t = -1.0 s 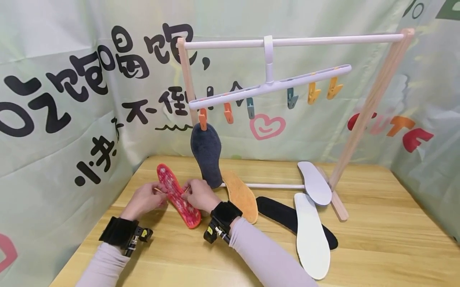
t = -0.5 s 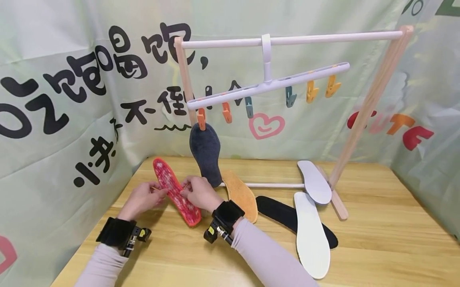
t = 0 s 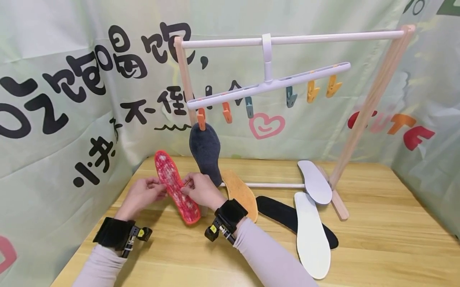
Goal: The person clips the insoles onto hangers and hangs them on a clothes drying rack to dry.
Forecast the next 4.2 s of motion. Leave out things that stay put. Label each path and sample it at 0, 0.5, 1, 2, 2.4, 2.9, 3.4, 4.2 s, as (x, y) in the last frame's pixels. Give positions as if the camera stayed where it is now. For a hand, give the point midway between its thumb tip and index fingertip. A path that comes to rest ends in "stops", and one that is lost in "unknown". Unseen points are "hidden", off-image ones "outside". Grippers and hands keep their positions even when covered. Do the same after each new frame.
red patterned insole: (177, 188) (177, 183) (180, 181) (185, 176) (195, 171) (209, 165) (220, 162) (230, 163)
left hand: (168, 187) (169, 181) (170, 177) (179, 175) (188, 171) (202, 163) (214, 161) (224, 161)
right hand: (184, 189) (186, 187) (189, 186) (196, 174) (204, 166) (218, 160) (229, 158) (239, 155)

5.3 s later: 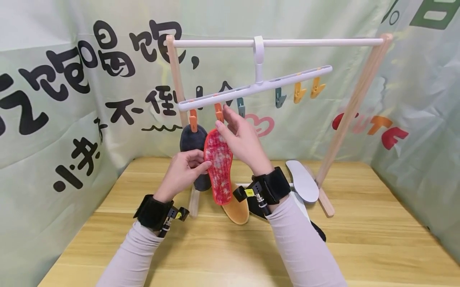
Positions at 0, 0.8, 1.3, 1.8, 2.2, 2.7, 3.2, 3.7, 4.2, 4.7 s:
red patterned insole: (219, 164) (219, 165) (218, 165) (218, 164) (218, 162) (218, 162) (218, 159) (216, 158) (215, 155) (216, 154)
left hand: (214, 163) (214, 163) (213, 162) (213, 161) (213, 160) (213, 158) (214, 157) (212, 155) stops
right hand: (223, 114) (217, 109) (216, 108) (217, 108) (217, 108) (217, 108) (217, 109) (216, 111) (222, 123) (229, 133)

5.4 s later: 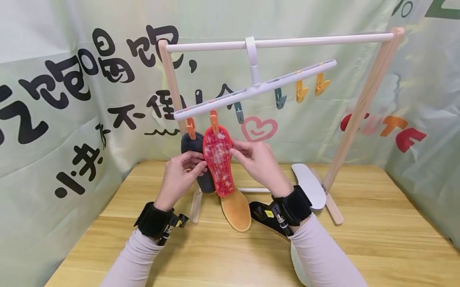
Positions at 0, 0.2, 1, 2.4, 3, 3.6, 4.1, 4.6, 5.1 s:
left hand: (210, 162) (210, 162) (212, 164) (249, 181) (249, 183) (248, 185) (248, 187) stops
right hand: (233, 148) (235, 150) (243, 162) (253, 190) (254, 202) (255, 206) (254, 208) (255, 211) (254, 213)

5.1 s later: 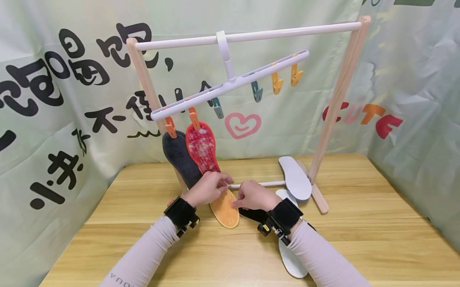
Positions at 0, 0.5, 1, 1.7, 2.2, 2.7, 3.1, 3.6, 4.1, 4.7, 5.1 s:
orange insole: (224, 204) (223, 204) (224, 203) (227, 201) (229, 199) (230, 197) (228, 192) (228, 188) (228, 185) stops
left hand: (233, 186) (233, 188) (233, 190) (234, 190) (234, 190) (234, 188) (234, 183) (233, 181) (231, 179) (231, 176) (231, 175)
right hand: (241, 209) (241, 209) (242, 204) (243, 199) (246, 196) (245, 194) (249, 192) (251, 188) (253, 186) stops

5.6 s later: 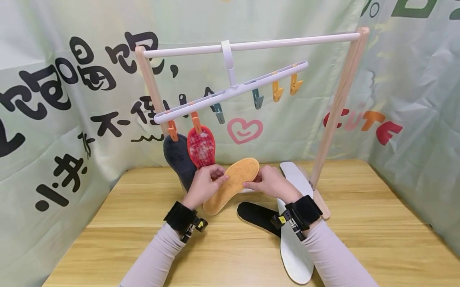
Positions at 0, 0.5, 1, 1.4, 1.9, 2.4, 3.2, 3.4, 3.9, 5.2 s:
orange insole: (231, 185) (232, 183) (235, 181) (236, 181) (237, 180) (237, 178) (236, 175) (236, 175) (235, 173) (231, 168)
left hand: (232, 177) (231, 175) (233, 175) (233, 175) (234, 175) (234, 173) (233, 171) (232, 171) (230, 170) (226, 166)
right hand: (253, 188) (251, 186) (252, 183) (252, 181) (252, 180) (252, 178) (251, 177) (251, 176) (250, 173) (237, 127)

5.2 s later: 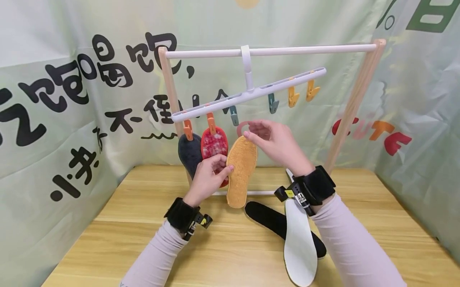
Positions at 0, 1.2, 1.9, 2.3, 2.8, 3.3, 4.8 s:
orange insole: (241, 170) (237, 167) (236, 166) (236, 165) (237, 163) (238, 161) (236, 156)
left hand: (236, 167) (234, 164) (232, 162) (232, 162) (233, 160) (234, 158) (230, 156)
right hand: (250, 129) (232, 113) (233, 111) (233, 111) (234, 111) (234, 111) (237, 117)

